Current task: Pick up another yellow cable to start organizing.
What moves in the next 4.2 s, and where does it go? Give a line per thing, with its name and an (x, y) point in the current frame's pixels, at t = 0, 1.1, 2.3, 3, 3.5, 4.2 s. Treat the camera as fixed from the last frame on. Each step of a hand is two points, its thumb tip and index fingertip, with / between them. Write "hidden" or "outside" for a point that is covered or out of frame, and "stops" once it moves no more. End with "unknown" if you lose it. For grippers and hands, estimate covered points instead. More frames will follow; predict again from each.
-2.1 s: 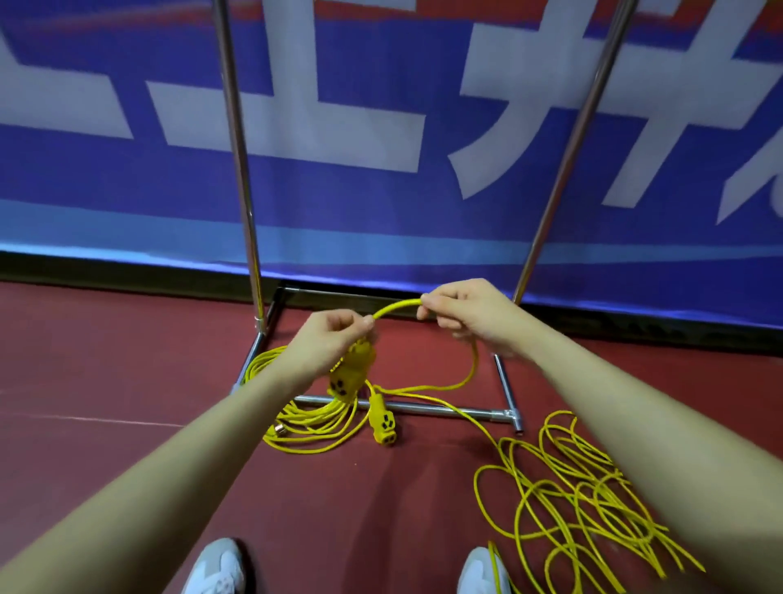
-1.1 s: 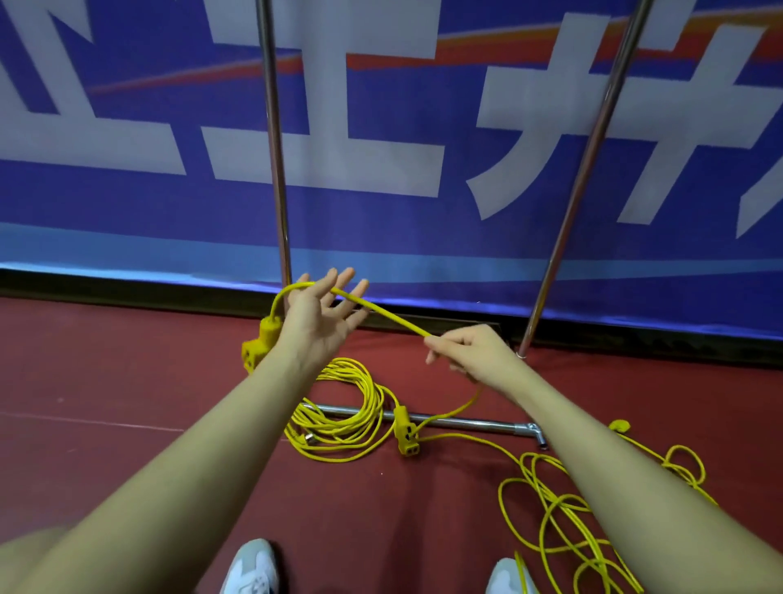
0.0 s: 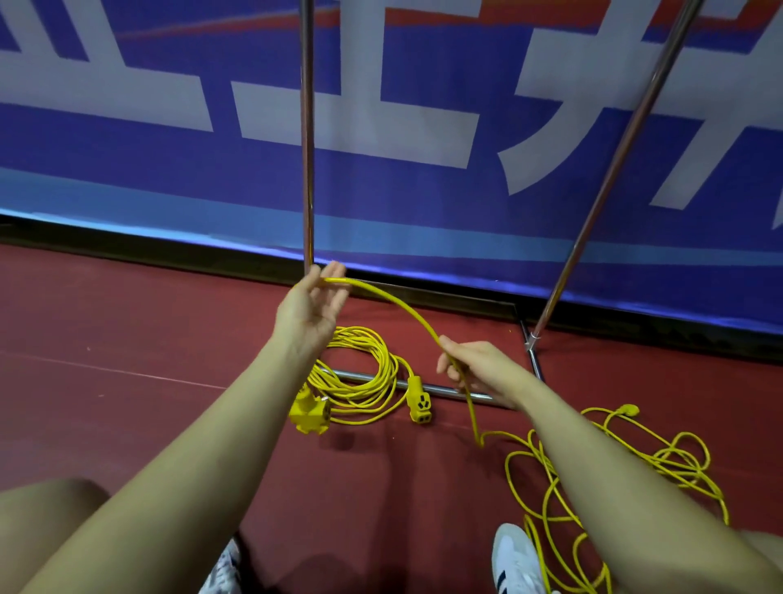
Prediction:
yellow extension cable: (398, 303) (395, 258) (401, 255) (415, 257) (426, 261) (412, 258)
left hand: (326, 271)/(335, 265) (352, 210)/(325, 200) (379, 230)/(356, 220) (406, 234)/(383, 220) (416, 238)/(403, 227) (396, 228)/(369, 210)
right hand: (436, 336)/(439, 371) (435, 287)/(434, 312) (415, 272)/(411, 292) (420, 266)/(412, 292) (431, 269)/(421, 292) (421, 269)/(413, 296)

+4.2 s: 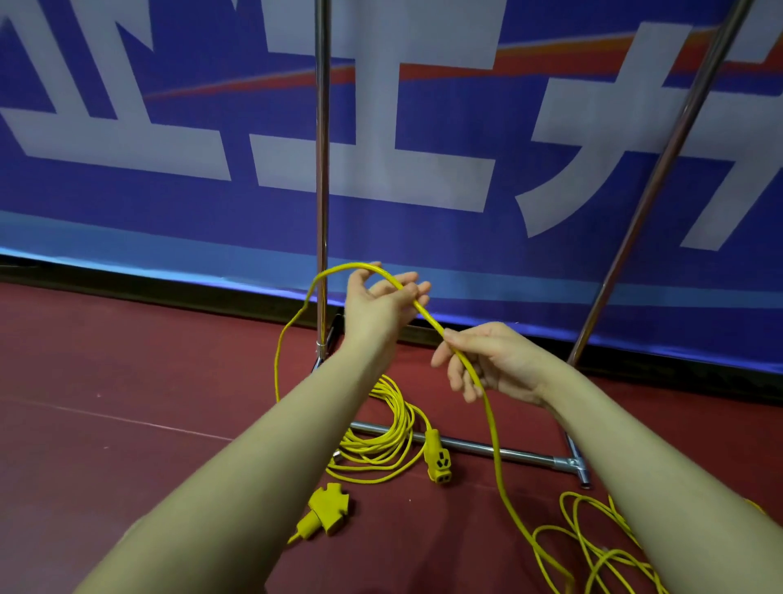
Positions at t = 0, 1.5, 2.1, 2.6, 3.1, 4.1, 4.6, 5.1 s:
yellow extension cable: (431, 320) (433, 319) (440, 316) (447, 320) (430, 314) (429, 317) (456, 327) (432, 323)
left hand: (413, 287)/(384, 266) (422, 294)/(392, 274) (428, 296)/(392, 269) (435, 297)/(407, 278) (399, 280)/(370, 266) (397, 275)/(382, 265) (449, 305)/(422, 281) (385, 280)/(374, 272)
right hand: (441, 334)/(433, 364) (445, 329)/(434, 353) (447, 327)/(435, 346) (454, 334)/(441, 352) (450, 340)/(444, 365) (444, 352)/(435, 366) (458, 340)/(444, 360) (466, 355)/(459, 377)

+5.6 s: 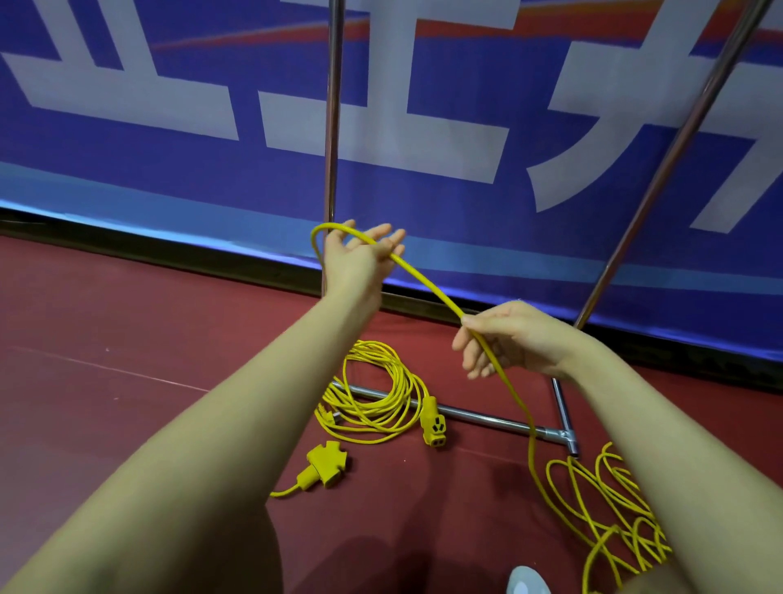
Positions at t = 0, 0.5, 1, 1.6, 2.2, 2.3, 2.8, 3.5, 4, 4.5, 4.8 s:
yellow extension cable: (432, 287) (441, 285) (434, 304) (440, 295) (422, 286) (422, 288) (427, 288) (416, 291) (435, 290) (451, 283) (437, 281)
left hand: (393, 245)/(360, 222) (419, 257)/(386, 234) (422, 265)/(386, 242) (421, 254)/(384, 232) (377, 247)/(339, 220) (376, 245)/(337, 229) (397, 254)/(379, 229) (376, 254)/(341, 234) (421, 262)/(379, 225) (442, 260)/(392, 224) (406, 240)/(353, 215)
right hand: (458, 322)/(454, 350) (449, 301)/(438, 326) (446, 319)/(442, 342) (462, 313)/(455, 330) (451, 319)/(443, 341) (453, 321)/(446, 341) (441, 312)/(430, 336) (443, 324)/(434, 340) (445, 307)/(433, 323) (453, 294)/(443, 309) (457, 315)/(448, 332)

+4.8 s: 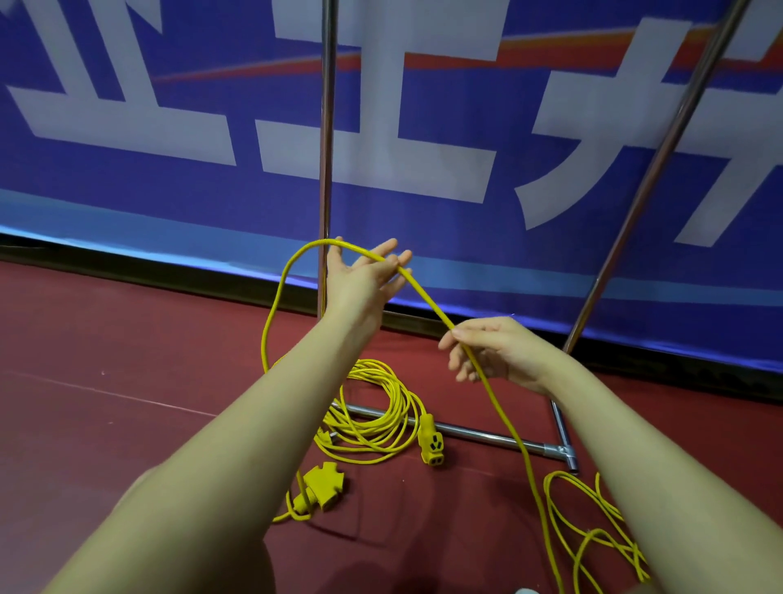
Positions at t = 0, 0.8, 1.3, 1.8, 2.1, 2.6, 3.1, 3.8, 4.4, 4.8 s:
yellow extension cable: (428, 299) (439, 296) (427, 289) (438, 298) (446, 309) (433, 298) (435, 300) (433, 305) (440, 297) (437, 303)
left hand: (397, 261)/(346, 237) (413, 253)/(379, 243) (377, 251)/(353, 244) (404, 258)/(367, 234) (429, 272)/(415, 269) (381, 256)/(344, 241) (398, 259)/(380, 243) (404, 263)/(373, 232) (411, 269)/(387, 240) (402, 268)/(369, 257)
right hand: (449, 332)/(440, 349) (451, 320)/(443, 335) (458, 323)/(445, 331) (450, 331)/(441, 348) (455, 331)/(449, 349) (464, 336)/(458, 355) (448, 329)/(443, 355) (448, 326)/(440, 348) (450, 317)/(442, 335) (459, 335)/(454, 345)

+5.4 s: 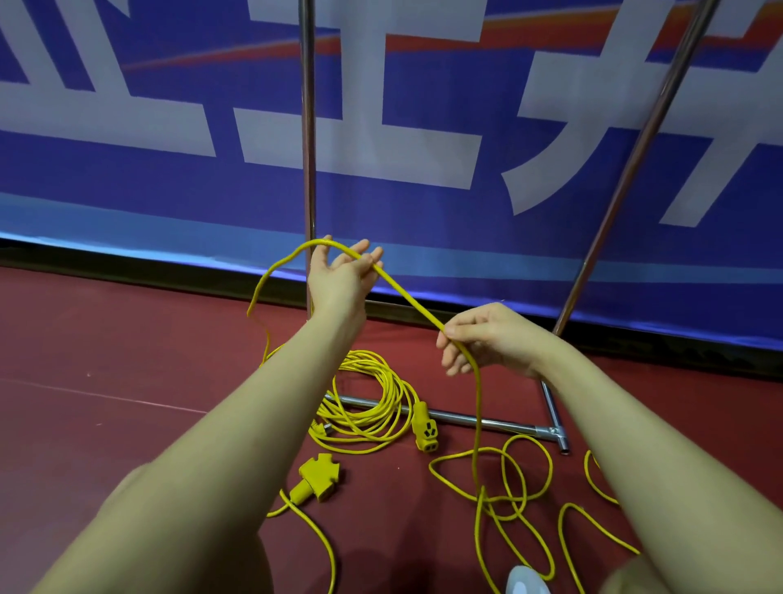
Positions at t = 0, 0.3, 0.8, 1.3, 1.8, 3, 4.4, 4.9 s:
yellow extension cable: (412, 301) (431, 300) (433, 286) (415, 290) (427, 289) (434, 291) (437, 296) (421, 287)
left hand: (372, 258)/(334, 239) (410, 270)/(394, 247) (393, 247)/(362, 231) (365, 241)/(334, 221) (401, 241)/(383, 226) (427, 257)/(413, 249) (424, 265)/(392, 249) (381, 247)/(349, 230)
right hand: (442, 333)/(439, 349) (441, 314)/(434, 330) (453, 309)/(446, 331) (440, 325)/(436, 348) (439, 314)/(432, 347) (438, 303)/(431, 317) (445, 312)/(441, 325) (440, 312)/(429, 341)

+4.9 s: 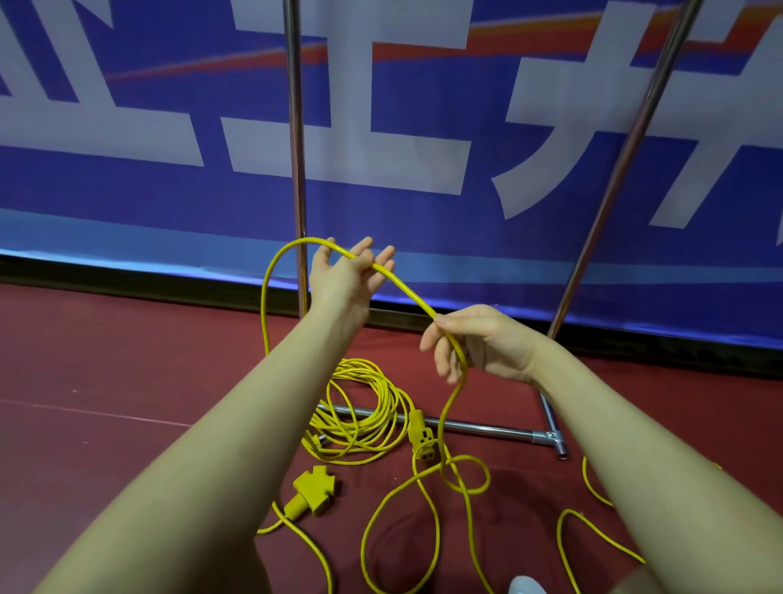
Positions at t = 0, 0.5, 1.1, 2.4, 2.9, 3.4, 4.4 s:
yellow extension cable: (412, 295) (435, 298) (431, 302) (431, 305) (441, 304) (429, 318) (436, 285)
left hand: (372, 256)/(339, 239) (422, 267)/(392, 241) (423, 267)/(398, 243) (406, 249)/(380, 241) (410, 249)/(401, 242) (374, 249)/(379, 250) (416, 243)/(403, 241)
right hand: (432, 322)/(422, 351) (437, 317)/(426, 329) (436, 324)/(430, 339) (447, 330)/(442, 338) (452, 317)/(442, 307) (472, 307)/(460, 313) (437, 301)/(430, 318)

